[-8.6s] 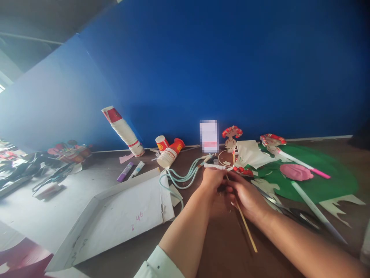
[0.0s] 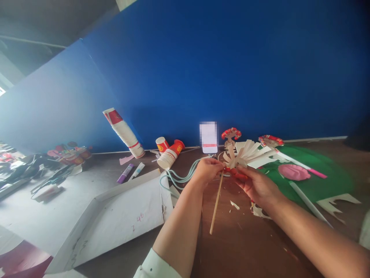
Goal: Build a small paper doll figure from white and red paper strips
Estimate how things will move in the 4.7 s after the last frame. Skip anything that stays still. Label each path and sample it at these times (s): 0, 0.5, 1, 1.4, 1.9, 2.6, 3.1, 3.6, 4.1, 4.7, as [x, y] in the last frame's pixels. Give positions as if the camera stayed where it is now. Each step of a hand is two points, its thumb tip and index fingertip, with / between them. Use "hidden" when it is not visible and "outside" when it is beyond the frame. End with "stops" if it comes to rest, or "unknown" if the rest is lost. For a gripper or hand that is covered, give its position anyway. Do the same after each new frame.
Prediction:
thin wooden stick: [217, 202] [217, 205] [217, 209] [221, 214] [224, 216] [224, 215] [225, 215] [234, 213] [245, 210] [245, 211]
white and red fringed paper cup figure: [239, 161] [237, 162] [236, 163] [234, 163] [233, 164] [232, 165] [232, 164] [234, 164] [226, 164] [227, 164]
left hand: [226, 164]/[224, 168] [234, 165]/[223, 169] [234, 170]/[223, 172] [232, 172]/[226, 172] [226, 172]/[225, 172] [228, 171]/[226, 170] [230, 172]/[225, 171] unknown
right hand: [236, 165]/[236, 163] [234, 166]/[235, 165] [233, 168]/[231, 166] [231, 169]/[231, 168] [231, 168]/[233, 169] [231, 169]/[232, 169] [230, 170]/[230, 169] [231, 168]/[231, 167] [223, 184]/[222, 179] [224, 184]/[222, 182]

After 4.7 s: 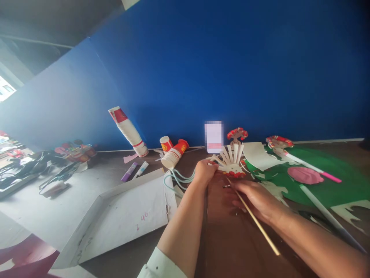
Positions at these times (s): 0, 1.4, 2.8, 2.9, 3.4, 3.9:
thin wooden stick: [252, 215] [247, 210] [251, 206] stops
white and red fringed paper cup figure: [232, 164] [245, 160] [243, 157] [242, 156] [240, 157] [238, 158]
left hand: [219, 165]/[218, 164] [229, 170]/[230, 169] [230, 168]/[231, 169] [230, 167]/[231, 169] [229, 166]/[228, 167] [230, 166]/[229, 166]

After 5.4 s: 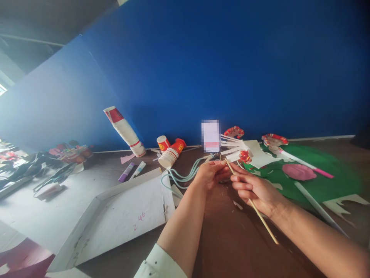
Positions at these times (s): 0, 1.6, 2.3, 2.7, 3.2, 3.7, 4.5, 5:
thin wooden stick: [251, 202] [248, 212] [243, 208] [243, 208] [247, 213] stops
white and red fringed paper cup figure: [238, 152] [225, 161] [236, 158] [240, 158] [246, 159] [246, 159] [231, 165] [234, 164]
left hand: [228, 160]/[227, 163] [230, 168]/[227, 171] [226, 167]/[226, 169] [228, 167]/[227, 170] [229, 169]/[230, 172] [229, 169]/[230, 172] [230, 170]/[229, 170] [235, 165]/[230, 171]
right hand: [233, 174]/[228, 162] [231, 179]/[223, 171] [225, 183]/[222, 173] [226, 182]/[224, 171] [227, 174]/[228, 175] [228, 175]/[229, 174] [225, 179]/[227, 172] [227, 180]/[226, 175]

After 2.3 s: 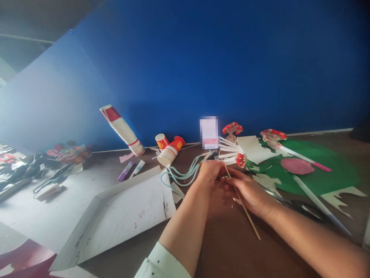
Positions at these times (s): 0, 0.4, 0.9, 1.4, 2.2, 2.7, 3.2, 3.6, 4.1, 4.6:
thin wooden stick: [242, 203] [243, 204] [246, 208] [246, 208] [244, 208] [245, 207] [245, 207] [246, 207] [246, 207] [247, 210]
white and red fringed paper cup figure: [235, 154] [238, 154] [244, 155] [245, 155] [230, 161] [233, 160] [235, 159] [236, 157] stops
left hand: [225, 164]/[225, 166] [227, 163]/[226, 166] [228, 165]/[229, 169] [228, 165]/[229, 168] [229, 166]/[228, 166] [234, 161]/[229, 167] [234, 160]/[229, 167] [234, 160]/[231, 166] [235, 160]/[233, 167] [229, 166]/[229, 168]
right hand: [224, 179]/[221, 169] [225, 178]/[223, 168] [226, 171]/[227, 171] [227, 171]/[227, 170] [224, 176]/[226, 168] [226, 176]/[225, 171] [226, 175]/[225, 170] [225, 175]/[225, 169] [227, 172]/[226, 171] [226, 176]/[226, 171]

